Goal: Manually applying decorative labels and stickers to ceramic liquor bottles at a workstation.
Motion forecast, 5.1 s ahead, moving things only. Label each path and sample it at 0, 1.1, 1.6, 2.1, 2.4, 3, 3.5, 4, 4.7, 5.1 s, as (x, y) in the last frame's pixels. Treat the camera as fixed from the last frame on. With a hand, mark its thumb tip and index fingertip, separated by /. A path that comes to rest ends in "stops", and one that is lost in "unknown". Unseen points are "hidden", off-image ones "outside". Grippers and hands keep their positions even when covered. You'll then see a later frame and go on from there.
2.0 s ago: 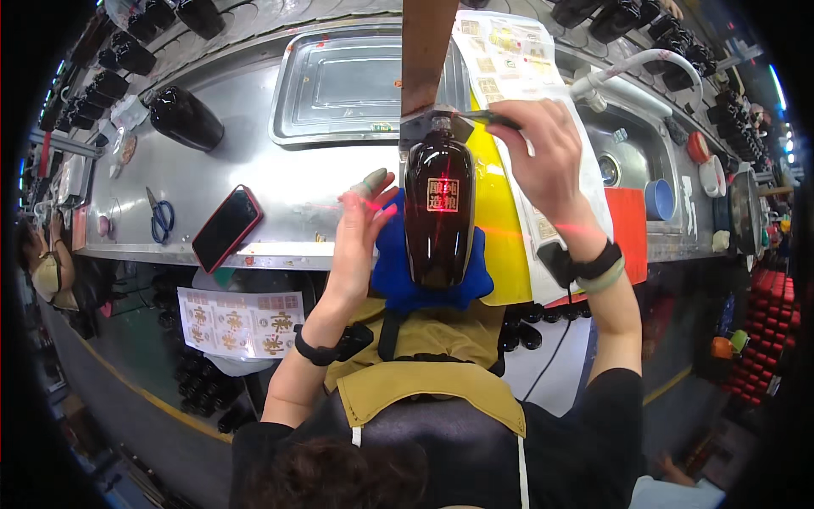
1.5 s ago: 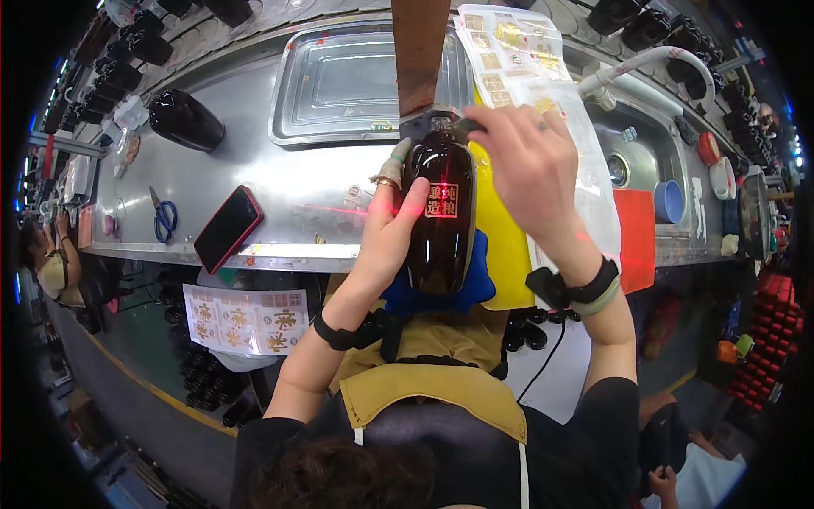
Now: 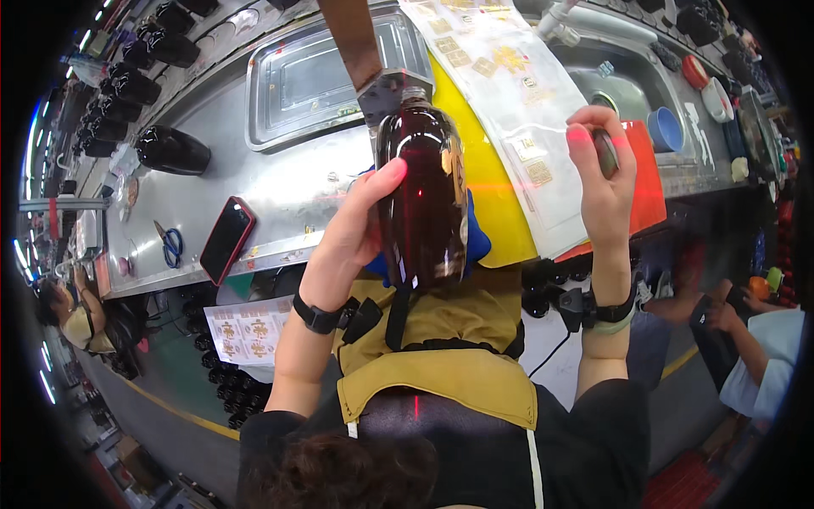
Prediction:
dark brown ceramic liquor bottle: (422, 193) (448, 263) (401, 170) (391, 151) (383, 164) (393, 160) (394, 177) (389, 179) (384, 178) (396, 175)
small dark green squeegee card: (604, 153) (493, 113) (463, 118) (414, 97) (373, 83) (417, 220) (459, 210) (420, 215) (435, 173) (369, 92)
left hand: (400, 159)/(430, 163) (405, 210)/(448, 192) (369, 147)/(373, 126) (435, 250)/(371, 175) (436, 238)/(361, 169) (433, 239)/(360, 164) (420, 262)/(412, 225) (417, 262)/(375, 215) (418, 254)/(389, 206) (311, 211)/(360, 161)
right hand: (569, 128)/(570, 118) (455, 120)/(454, 119) (432, 116)/(421, 103) (412, 221)/(377, 212) (398, 95)/(380, 88) (442, 221)/(423, 223) (461, 207)/(472, 184) (431, 254)/(412, 240) (453, 214)/(441, 199) (396, 111)/(381, 99)

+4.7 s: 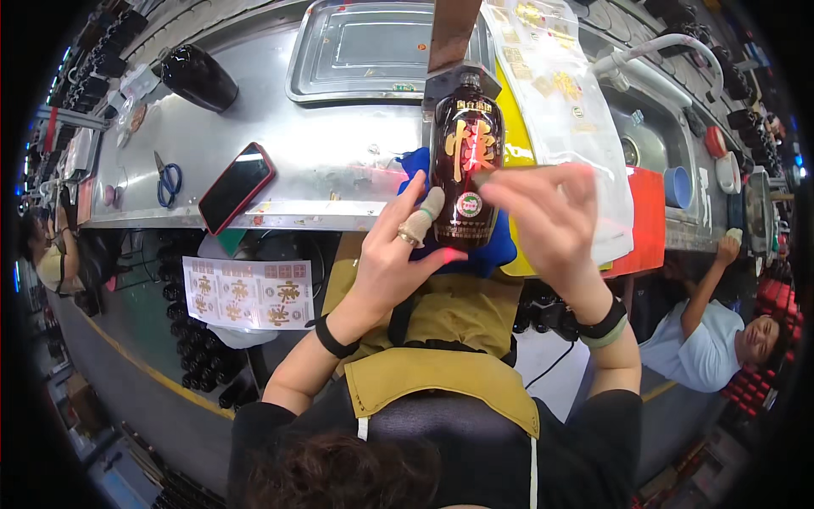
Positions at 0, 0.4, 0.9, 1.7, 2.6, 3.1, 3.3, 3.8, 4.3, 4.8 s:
dark brown ceramic liquor bottle: (467, 165) (466, 170) (468, 168) (474, 188) (600, 339) (562, 320) stops
dark brown ceramic liquor bottle: (198, 78) (198, 78) (198, 78) (198, 78) (198, 78) (198, 78) (198, 78) (201, 83) (368, 160) (470, 169)
small dark green squeegee card: (499, 174) (463, 76) (456, 77) (597, 106) hidden hidden hidden hidden (477, 224) hidden
left hand: (448, 247)/(438, 194) (370, 176)/(414, 140) (401, 155)/(429, 138) (509, 187)/(497, 169) (453, 190)/(472, 148) (335, 182)/(336, 144) (280, 129)/(273, 89) (215, 56)/(171, 74) (315, 116)/(376, 104) (428, 125)/(464, 133)
right hand: (504, 217)/(500, 200) (482, 103)/(474, 88) (489, 88)/(489, 70) (559, 110)/(570, 98) (591, 342)/(590, 345) (554, 320)/(552, 324) (591, 326)/(591, 323) (676, 266)/(678, 257) (443, 252)/(468, 152) (458, 250)/(518, 154)

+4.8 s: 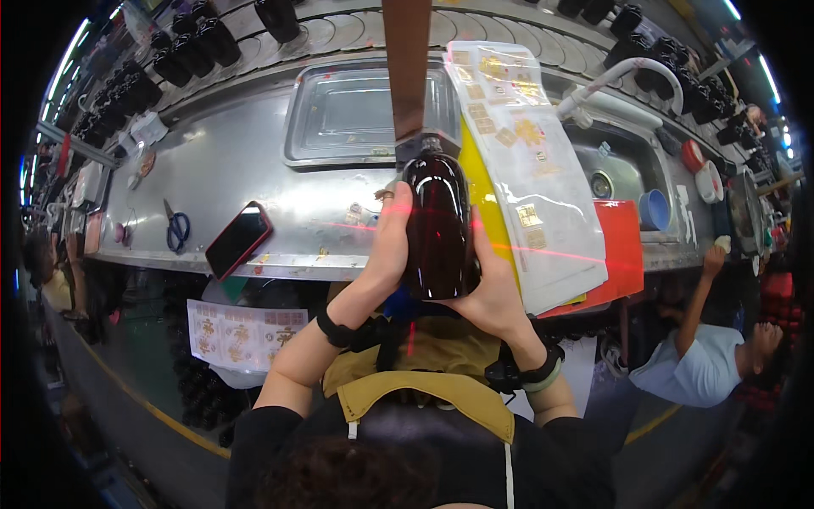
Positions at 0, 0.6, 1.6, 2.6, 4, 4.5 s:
small dark green squeegee card: hidden hidden hidden (534, 199) (479, 174) (485, 212)
gold Chinese character decal label: (525, 131) (525, 131) (561, 170) (459, 218) (434, 218) (434, 217)
left hand: (397, 187)/(431, 191) (449, 251)/(417, 202) (445, 254)/(394, 182) (360, 199)/(397, 178) unknown
right hand: (427, 294)/(475, 205) (557, 173)/(545, 154) (560, 158)/(569, 157) (487, 221)/(488, 177) (438, 169)/(443, 162) (455, 187)/(455, 167)

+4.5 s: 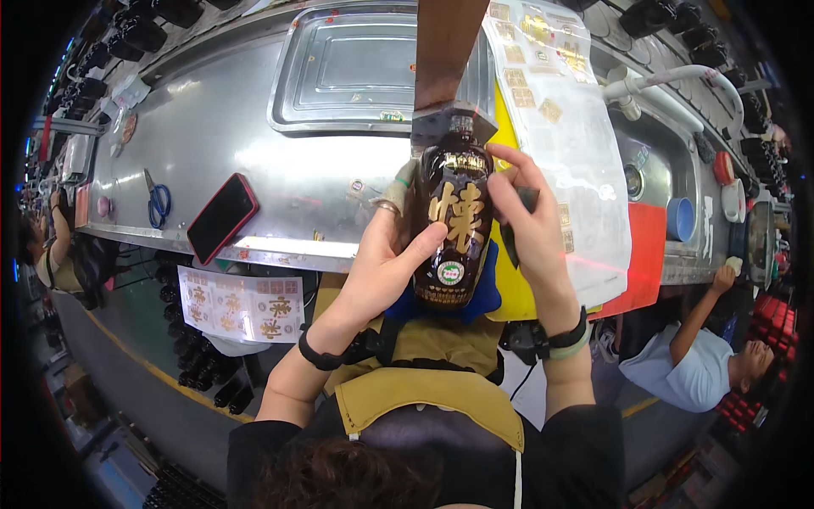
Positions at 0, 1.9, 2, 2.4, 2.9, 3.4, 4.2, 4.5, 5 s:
small dark green squeegee card: (519, 216) (513, 235) (513, 235) (516, 225) (512, 219) (514, 217) (519, 218) (516, 218) (527, 216)
left hand: (444, 228)/(417, 166) (447, 228)/(420, 163) (447, 228)/(420, 163) (462, 246)/(418, 165) (465, 255)/(421, 168) (446, 236)/(418, 168) (433, 223)/(418, 170) (427, 201)/(417, 159) (428, 200)/(417, 156)
right hand: (486, 180)/(487, 152) (469, 226)/(492, 170) (470, 226)/(491, 170) (480, 202)/(488, 167) (469, 198)/(486, 167) (470, 196)/(488, 165) (487, 189)/(489, 167) (481, 192)/(488, 167) (502, 186)/(489, 165)

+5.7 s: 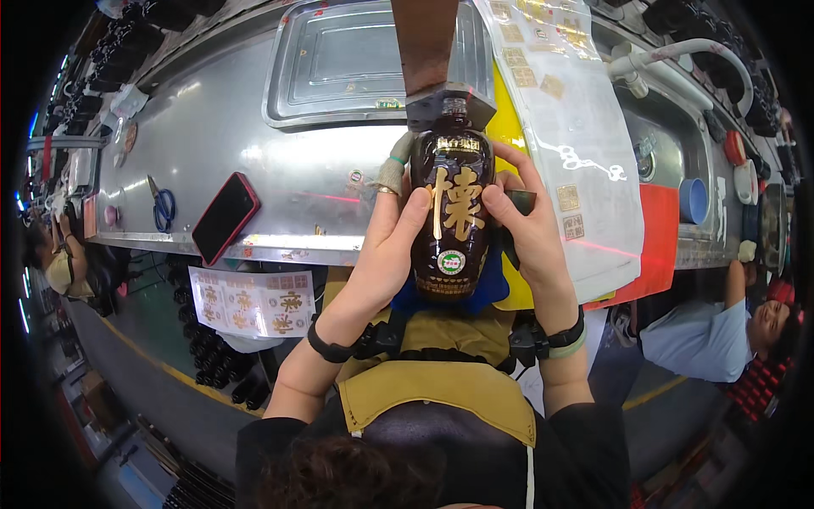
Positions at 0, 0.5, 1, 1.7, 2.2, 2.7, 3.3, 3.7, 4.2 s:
small dark green squeegee card: (519, 207) (549, 168) (475, 173) (432, 295) (509, 230) (510, 242) (519, 218) (423, 318) (485, 258)
left hand: (423, 188)/(413, 142) (434, 203)/(404, 145) (471, 225)/(424, 148) (368, 208)/(389, 166) (439, 256)/(408, 179) (436, 263)/(404, 179) (385, 258)/(391, 189) (349, 294)/(389, 205) (455, 342)/(429, 252)
right hand: (479, 191)/(487, 150) (554, 173)/(556, 146) (502, 186)/(493, 152) (478, 283)/(454, 281) (527, 219)/(532, 187) (466, 272)/(497, 193) (510, 236)/(518, 193) (449, 335)/(429, 322) (496, 257)/(512, 224)

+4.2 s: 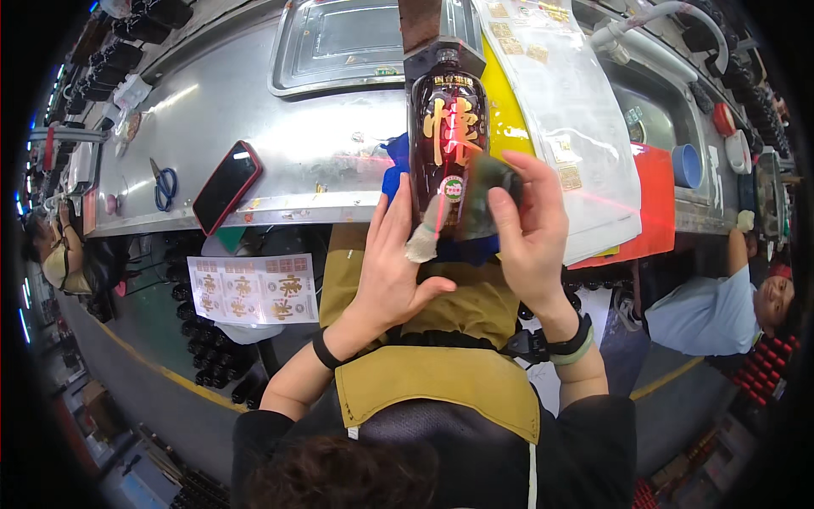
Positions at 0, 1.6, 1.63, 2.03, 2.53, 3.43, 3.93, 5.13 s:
small dark green squeegee card: (486, 197) hidden hidden hidden (512, 119) (509, 106) (511, 105) (500, 87)
left hand: (462, 289)/(430, 194) (433, 223)/(397, 152) (432, 223)/(397, 153) (449, 242)/(400, 153) (445, 103)/(434, 85) (441, 84)/(439, 75) (441, 90)/(443, 83) (466, 108)/(442, 72)
right hand: (497, 195)/(509, 162) (457, 193)/(438, 183) (448, 211)/(428, 202) (463, 181)/(449, 167) (468, 121)/(479, 95) (463, 97)/(476, 87) (462, 99)/(474, 88) (447, 90)/(466, 83)

